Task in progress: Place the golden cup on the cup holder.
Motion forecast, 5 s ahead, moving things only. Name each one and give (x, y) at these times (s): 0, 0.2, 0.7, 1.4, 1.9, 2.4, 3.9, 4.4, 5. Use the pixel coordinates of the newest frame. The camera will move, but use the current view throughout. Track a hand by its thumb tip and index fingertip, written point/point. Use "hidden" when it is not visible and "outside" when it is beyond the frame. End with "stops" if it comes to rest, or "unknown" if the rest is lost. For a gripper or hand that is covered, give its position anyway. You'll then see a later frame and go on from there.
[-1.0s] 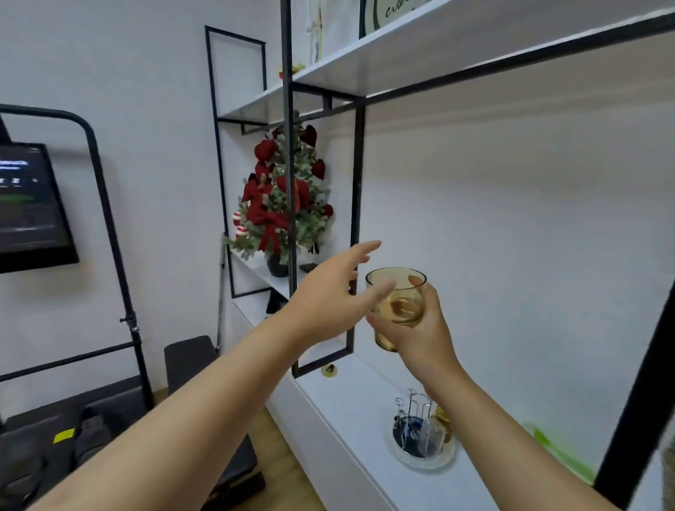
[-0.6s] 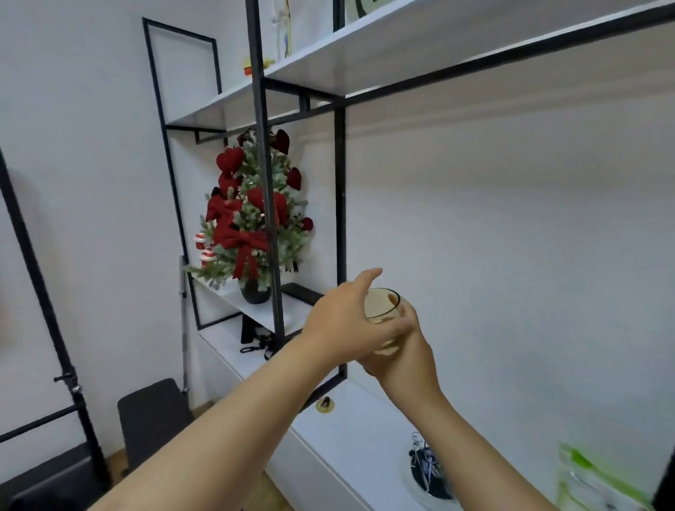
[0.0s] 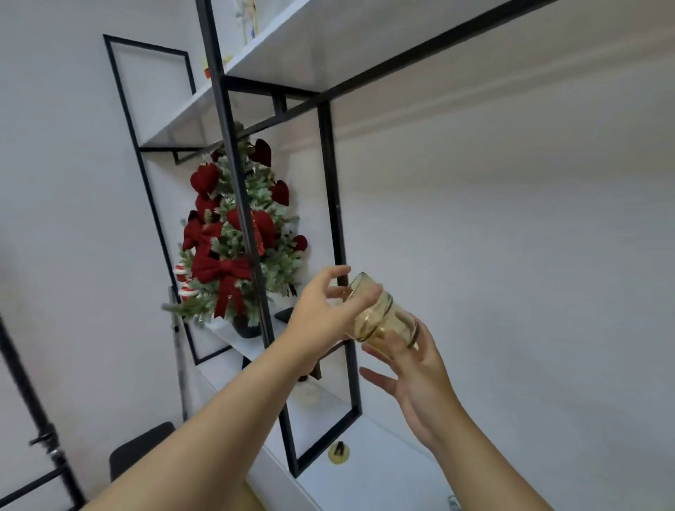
pale golden glass cup: (381, 316) (387, 310) (434, 347) (479, 501) outside outside outside (448, 510) (448, 510)
left hand: (383, 289)/(354, 266) (380, 285)/(363, 275) (401, 329)/(405, 320) outside/(454, 486) outside/(465, 508) outside outside outside/(443, 484) outside/(461, 502)
right hand: (384, 333)/(391, 315) (394, 318)/(401, 304) (433, 345)/(465, 321) (478, 504)/(507, 475) outside/(489, 496) outside/(489, 502) outside outside outside

